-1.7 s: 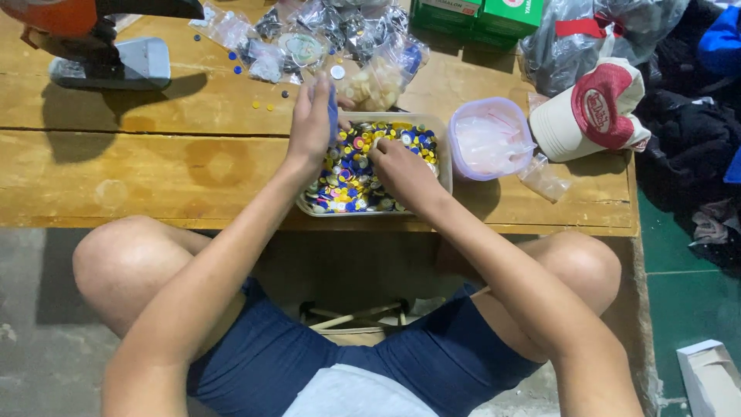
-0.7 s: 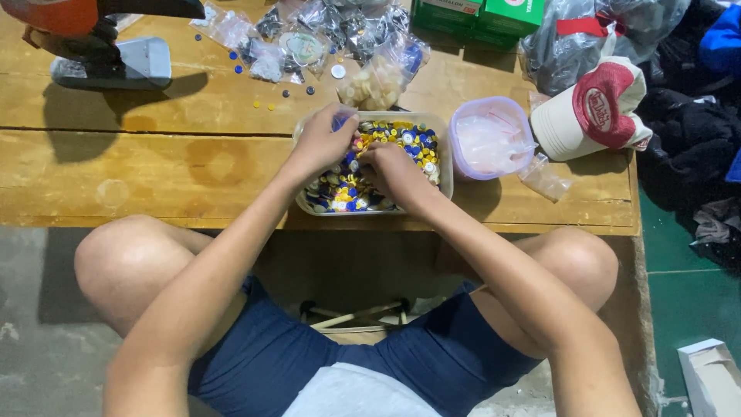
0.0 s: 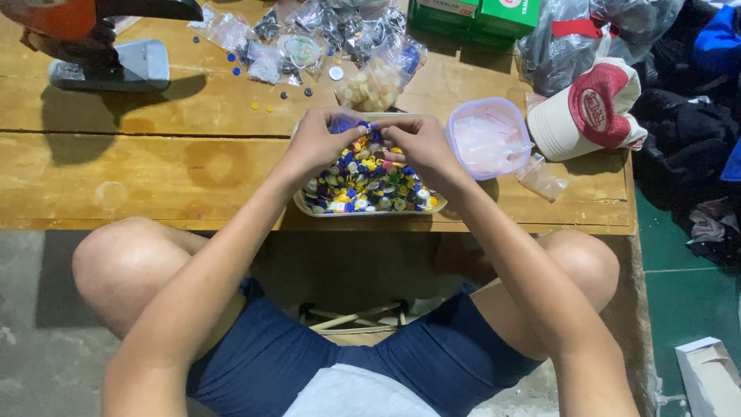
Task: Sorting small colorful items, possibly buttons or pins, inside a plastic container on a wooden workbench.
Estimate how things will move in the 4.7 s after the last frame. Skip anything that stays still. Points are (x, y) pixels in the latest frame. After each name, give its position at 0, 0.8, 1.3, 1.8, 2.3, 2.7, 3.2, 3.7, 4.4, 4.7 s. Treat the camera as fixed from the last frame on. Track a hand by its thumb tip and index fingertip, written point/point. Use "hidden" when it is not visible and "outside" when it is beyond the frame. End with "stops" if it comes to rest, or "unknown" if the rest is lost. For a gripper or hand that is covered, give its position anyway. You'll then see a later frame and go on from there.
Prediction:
small clear bag of blue buttons: (344, 124) (345, 124) (342, 125) (340, 133) (339, 133) (340, 125) (344, 122) (353, 141) (363, 163) (356, 153)
left hand: (366, 130)/(366, 117) (365, 130)/(365, 118) (365, 132)/(364, 119) (364, 138)/(358, 131) (361, 139)/(358, 134) (367, 131)/(365, 126) (357, 129)/(360, 120) (354, 178)/(359, 166) (357, 175)/(358, 164) (358, 163)/(364, 154)
right hand: (381, 135)/(371, 124) (375, 137)/(372, 125) (377, 140)/(373, 130) (375, 170)/(370, 160) (377, 169)/(374, 168) (374, 146)/(374, 149) (379, 137)/(367, 147) (385, 177)/(379, 165) (377, 174)/(372, 171) (376, 163)/(372, 161)

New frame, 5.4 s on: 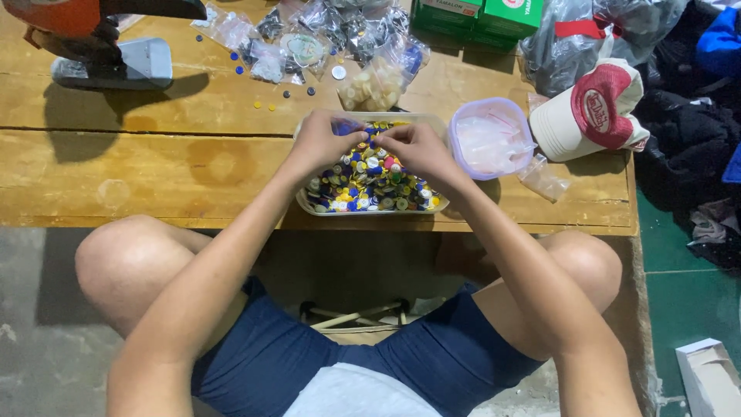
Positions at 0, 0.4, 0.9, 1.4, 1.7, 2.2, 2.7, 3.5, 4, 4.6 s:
small clear bag of blue buttons: (345, 127) (344, 126) (343, 119) (362, 127) (354, 125) (367, 146) (371, 154) (369, 147) (367, 144) (379, 146)
left hand: (365, 134)/(364, 126) (365, 136)/(362, 129) (369, 128)/(364, 115) (391, 131)/(389, 122) (373, 118)/(369, 128) (387, 164)/(376, 144) (391, 168)/(380, 128) (389, 158)/(375, 125) (382, 156)/(379, 125) (367, 135)/(367, 126)
right hand: (375, 142)/(372, 145) (378, 134)/(374, 141) (392, 125)/(394, 132) (389, 134)/(387, 141) (397, 146)/(409, 160) (414, 139)/(393, 123) (395, 136)/(374, 121) (389, 143)/(370, 122) (386, 131)/(380, 118) (379, 154)/(381, 127)

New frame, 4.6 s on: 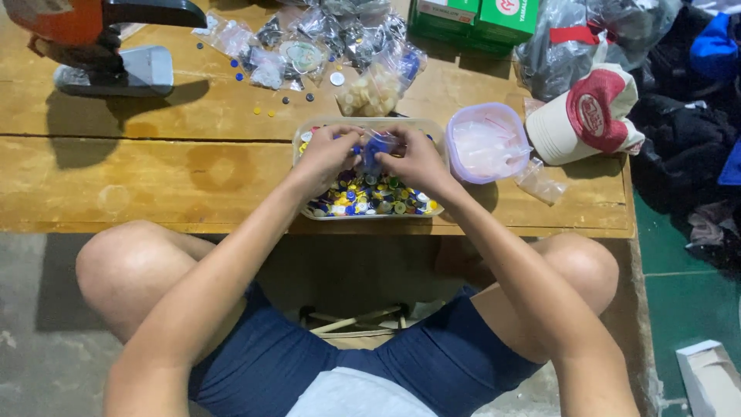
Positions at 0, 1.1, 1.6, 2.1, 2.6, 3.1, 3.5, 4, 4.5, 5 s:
small clear bag of blue buttons: (375, 151) (372, 138) (370, 128) (368, 110) (371, 86) (378, 99) stops
small clear zip bag: hidden hidden hidden hidden hidden hidden hidden (407, 124) (365, 145) (360, 151)
left hand: (364, 140)/(364, 131) (361, 154)/(362, 99) (381, 126)/(385, 113) (366, 96)/(369, 87) (328, 93)/(326, 86) (368, 142)/(360, 134) (381, 173)/(376, 149) (405, 143)/(403, 114) (363, 100)/(363, 100) (334, 92)/(371, 110)
right hand: (376, 159)/(377, 132) (370, 142)/(374, 119) (385, 115)/(385, 107) (382, 98)/(386, 94) (380, 77)/(382, 79) (431, 101)/(445, 100) (482, 152)/(481, 145) (425, 111)/(416, 114) (381, 116)/(376, 122) (384, 134)/(376, 137)

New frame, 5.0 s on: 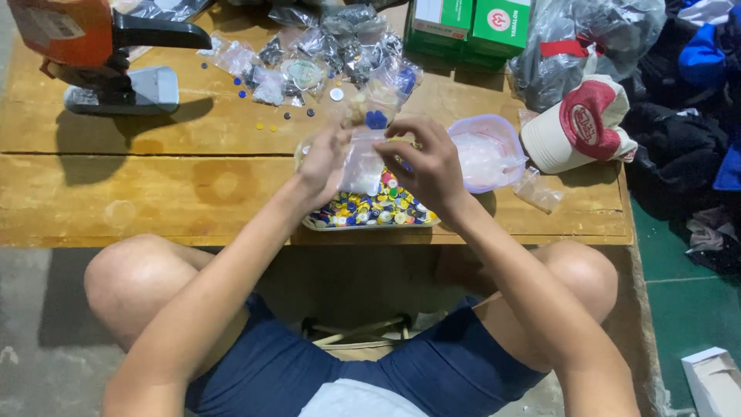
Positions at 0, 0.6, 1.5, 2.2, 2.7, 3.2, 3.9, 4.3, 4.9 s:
left hand: (338, 106)/(373, 123) (381, 124)/(397, 135) (382, 135)/(393, 137) (382, 149)/(377, 144) (373, 178)/(362, 162) (364, 174)/(353, 157) (351, 179)/(351, 156) (354, 180)/(355, 155) (367, 175)/(371, 146)
right hand: (386, 145)/(378, 148) (378, 144)/(377, 129) (383, 147)/(379, 137) (405, 137)/(397, 134) (393, 171)/(382, 159) (381, 180)/(371, 171) (366, 188)/(363, 171) (372, 175)/(366, 165) (380, 159)/(379, 145)

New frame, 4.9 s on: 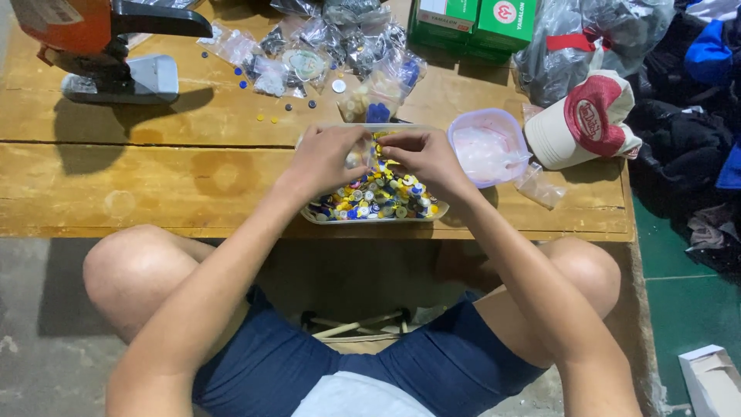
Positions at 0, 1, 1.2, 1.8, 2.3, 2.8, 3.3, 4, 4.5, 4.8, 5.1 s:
left hand: (366, 170)/(370, 140) (373, 171)/(377, 139) (373, 169)/(377, 136) (376, 173)/(380, 137) (380, 168)/(382, 133) (375, 166)/(381, 131) (380, 176)/(387, 138) (383, 175)/(387, 139) (374, 161)/(376, 127) (377, 173)/(384, 135) (386, 174)/(386, 132)
right hand: (380, 153)/(379, 139) (380, 154)/(375, 141) (384, 153)/(377, 141) (384, 155)/(377, 144) (383, 152)/(382, 144) (389, 154)/(390, 138) (382, 159)/(389, 144) (385, 159)/(387, 145) (404, 140)/(403, 128) (400, 151)/(397, 132) (405, 152)/(391, 133)

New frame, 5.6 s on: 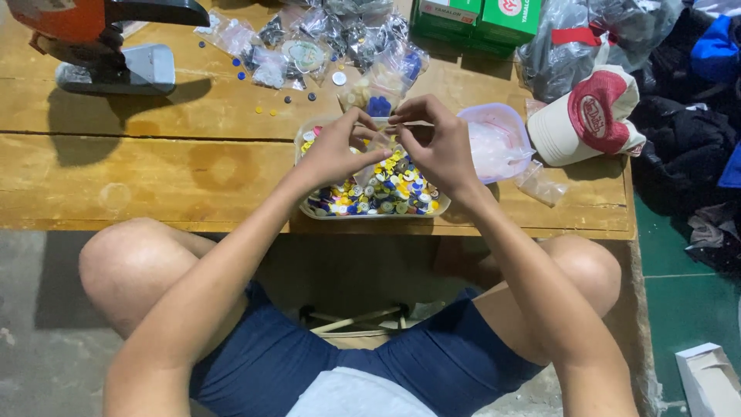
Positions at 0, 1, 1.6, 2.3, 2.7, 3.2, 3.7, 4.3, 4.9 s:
small clear zip bag: (373, 148) (355, 119) (369, 142) (364, 138) (371, 147) (369, 146) (371, 127) (346, 112) (349, 104)
left hand: (389, 154)/(376, 130) (374, 124)/(363, 110) (384, 151)/(379, 126) (377, 143)/(372, 121) (380, 162)/(380, 124) (382, 160)/(380, 129) (380, 130)/(372, 115) (336, 83)/(355, 92) (342, 87)/(353, 76)
right hand: (396, 128)/(395, 113) (389, 173)/(386, 160) (388, 152)/(390, 132) (389, 146)/(389, 136) (393, 139)/(391, 129) (401, 145)/(382, 126) (412, 120)/(398, 108) (388, 163)/(385, 152) (365, 160)/(357, 159)

